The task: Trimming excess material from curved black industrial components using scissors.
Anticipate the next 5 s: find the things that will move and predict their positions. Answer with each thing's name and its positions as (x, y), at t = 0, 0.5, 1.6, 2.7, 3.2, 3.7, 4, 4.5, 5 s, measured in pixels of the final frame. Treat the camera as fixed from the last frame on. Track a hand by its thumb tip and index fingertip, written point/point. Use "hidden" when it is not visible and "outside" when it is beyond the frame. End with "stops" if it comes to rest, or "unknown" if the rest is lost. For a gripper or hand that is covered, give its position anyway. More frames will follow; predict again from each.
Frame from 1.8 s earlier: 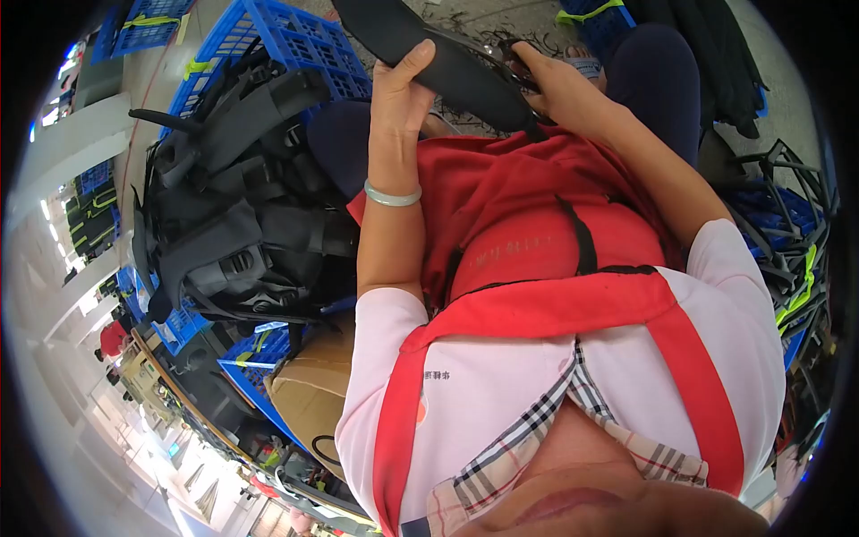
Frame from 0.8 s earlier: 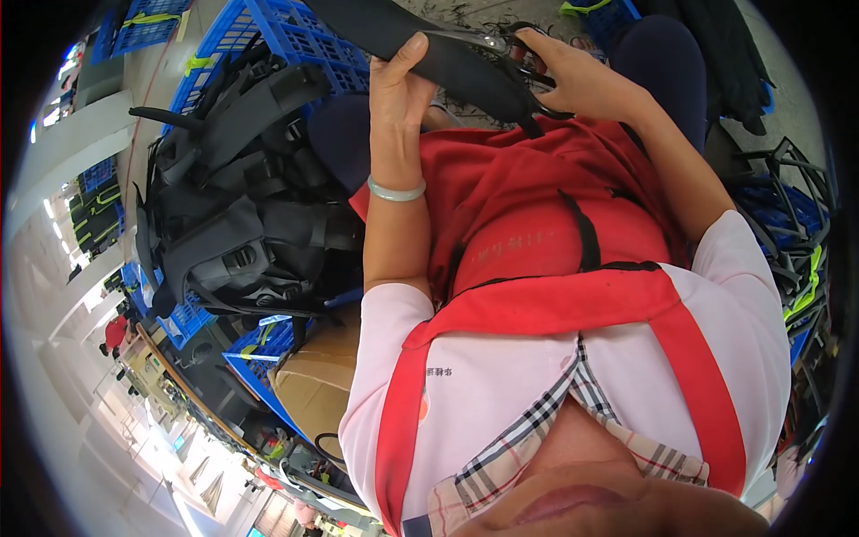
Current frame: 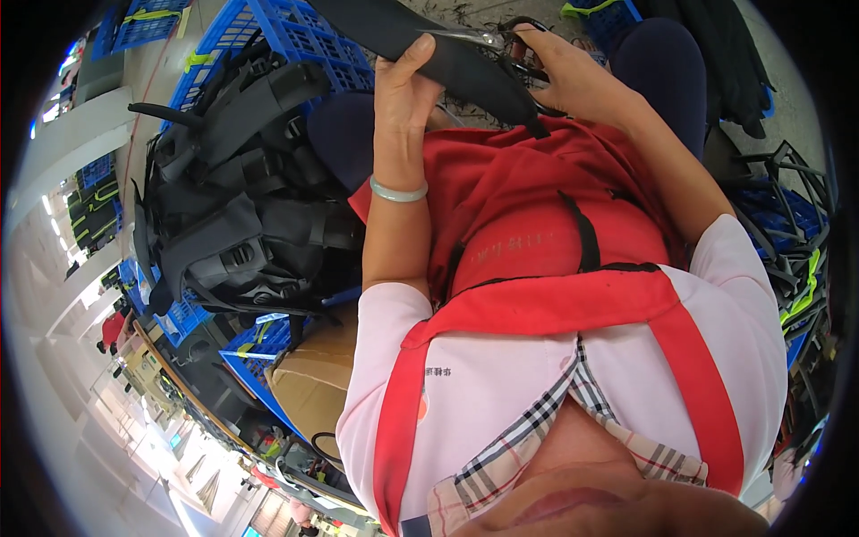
black-handled metal scissors: (507, 47) (537, 57) (510, 61) (551, 31) outside (739, 33) hidden (726, 17) hidden
curved black padded strap: (429, 50) (433, 44) (447, 70) (469, 81) outside outside hidden hidden hidden
left hand: (428, 44)/(416, 21) (436, 42)/(428, 23) (417, 50)/(407, 27) (448, 31)/(456, 27) (456, 47)/(468, 35) (520, 73)/(525, 64) (524, 83)/(527, 76) (531, 96)/(533, 88) (540, 102)/(543, 94)
right hand: (525, 86)/(513, 36) (512, 64)/(510, 47) (527, 102)/(516, 57) (520, 27)/(522, 29) outside (735, 17)/(734, 16) unknown

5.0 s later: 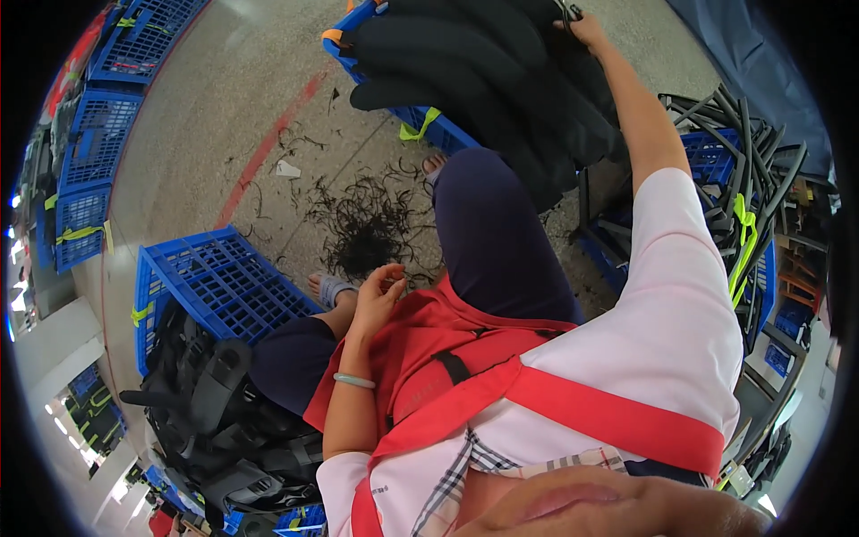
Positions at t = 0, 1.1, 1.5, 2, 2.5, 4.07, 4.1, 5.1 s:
black-handled metal scissors: (568, 13) (532, 22) (480, 87) (531, 28) (539, 32) (564, 29) (539, 31) (364, 105)
left hand: (403, 281)/(403, 269) (399, 292)/(396, 278) (396, 298)/(392, 282) (396, 299)/(392, 285) (397, 294)/(395, 282) (401, 293)/(400, 279) (401, 293)/(400, 279) (393, 285)/(391, 273)
right hand: (555, 20)/(570, 18) (513, 28)/(532, 27) (487, 100)/(497, 76) (538, 44)/(546, 33) (524, 46)/(550, 44) (544, 43)/(555, 36) (537, 46)/(548, 39) (362, 131)/(372, 120)

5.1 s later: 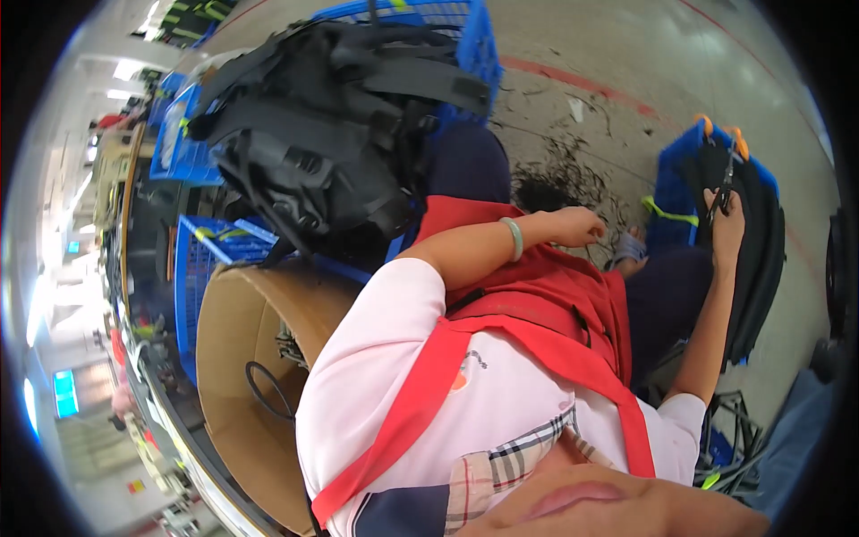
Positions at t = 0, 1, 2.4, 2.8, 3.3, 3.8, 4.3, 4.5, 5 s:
black-handled metal scissors: (725, 188) (646, 194) (658, 165) (629, 178) (631, 179) (615, 172) (597, 196) stops
curved black padded strap: hidden (302, 105) (612, 135) (589, 142) (560, 103) (547, 76) (531, 82) (537, 83) (544, 93)
left hand: (590, 242)/(595, 237) (289, 71)/(279, 62) (581, 242)/(596, 243) (593, 193)/(597, 183) (575, 152)/(578, 140) (583, 161)/(584, 149) (554, 135)/(555, 120) (559, 146)/(562, 130) (562, 148)/(565, 132)
right hand: (710, 191)/(715, 195) (646, 207)/(652, 197) (625, 176)/(635, 182) (605, 176)/(616, 179) (603, 176)/(607, 179) (595, 167)/(603, 163) (585, 226)/(601, 198) stops

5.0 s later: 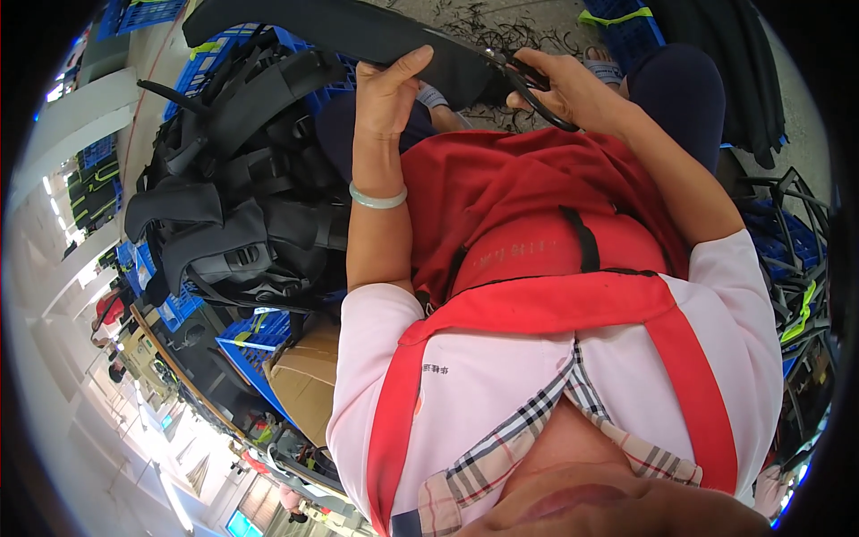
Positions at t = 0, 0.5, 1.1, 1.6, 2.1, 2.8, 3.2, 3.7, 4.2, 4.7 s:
curved black padded strap: (352, 26) (349, 29) (340, 30) (345, 31) (361, 34) (367, 32) (361, 34) (364, 34) (348, 40) (365, 39)
left hand: (424, 54)/(411, 38) (424, 56)/(412, 41) (418, 54)/(403, 40) (432, 63)/(420, 48) (412, 49)/(400, 36) (427, 56)/(413, 38) (412, 53)/(395, 34) (407, 52)/(392, 31) (385, 53)/(368, 34) (407, 55)/(393, 37)
right hand: (515, 102)/(517, 66) (513, 110)/(522, 78) (515, 105)/(516, 80) (507, 106)/(525, 82) (506, 110)/(517, 75) (505, 118)/(514, 62) (513, 123)/(518, 67) (513, 124)/(511, 66) (510, 125)/(510, 75) (509, 124)/(506, 74)

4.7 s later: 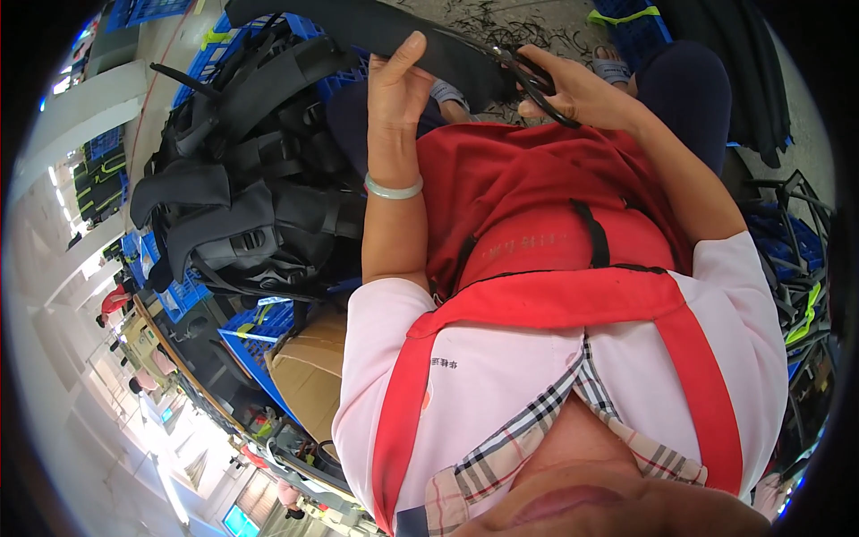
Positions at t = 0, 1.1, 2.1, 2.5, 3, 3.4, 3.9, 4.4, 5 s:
curved black padded strap: (378, 26) (386, 24) (394, 17) (388, 18) (399, 18) (410, 19) (415, 22) (413, 27) (418, 29)
left hand: (419, 42)/(405, 25) (443, 49)/(432, 33) (441, 39)/(433, 29) (451, 45)/(440, 35) (443, 40)/(437, 32) (452, 42)/(444, 32) (446, 41)/(437, 31) (434, 41)/(425, 27) (459, 49)/(448, 35)
right hand: (519, 111)/(516, 64) (522, 105)/(527, 60) (518, 105)/(526, 59) (524, 101)/(531, 70) (519, 90)/(532, 64) (538, 84)/(528, 40) (531, 86)/(522, 55) (533, 97)/(524, 46) (535, 89)/(521, 52)

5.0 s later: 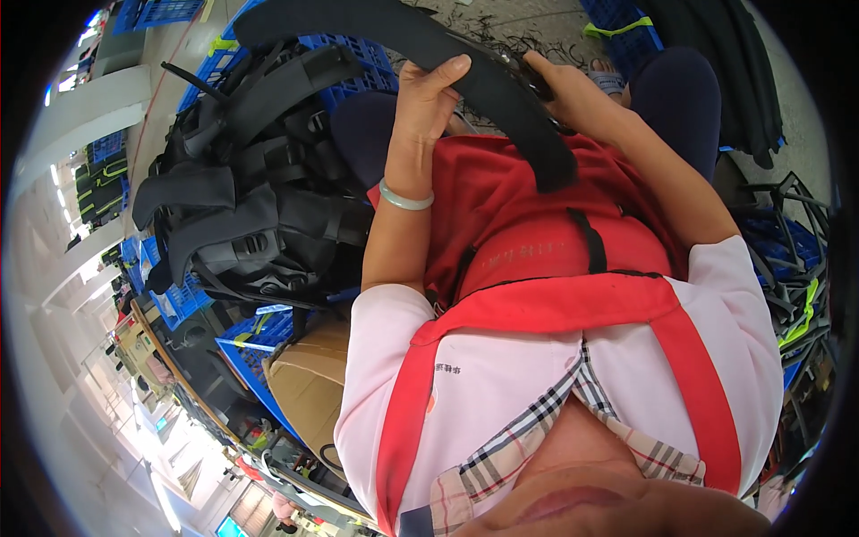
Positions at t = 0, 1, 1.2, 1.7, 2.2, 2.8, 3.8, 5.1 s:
black-handled metal scissors: (526, 75) (516, 73) (527, 80) (531, 85) (523, 82) (527, 80) (511, 66) (510, 61)
left hand: (461, 59)/(451, 46) (438, 56)/(426, 41) (419, 51)/(408, 36) (420, 53)/(411, 36) (438, 57)/(430, 38) (457, 61)/(447, 48) (446, 54)/(436, 34) (417, 38)/(404, 24)
right hand: (533, 99)/(520, 64) (533, 113)/(516, 57) (538, 121)/(526, 66) (543, 123)/(527, 74) (538, 110)/(520, 68) (536, 105)/(524, 70) (523, 95)/(521, 59) (507, 95)/(519, 60)

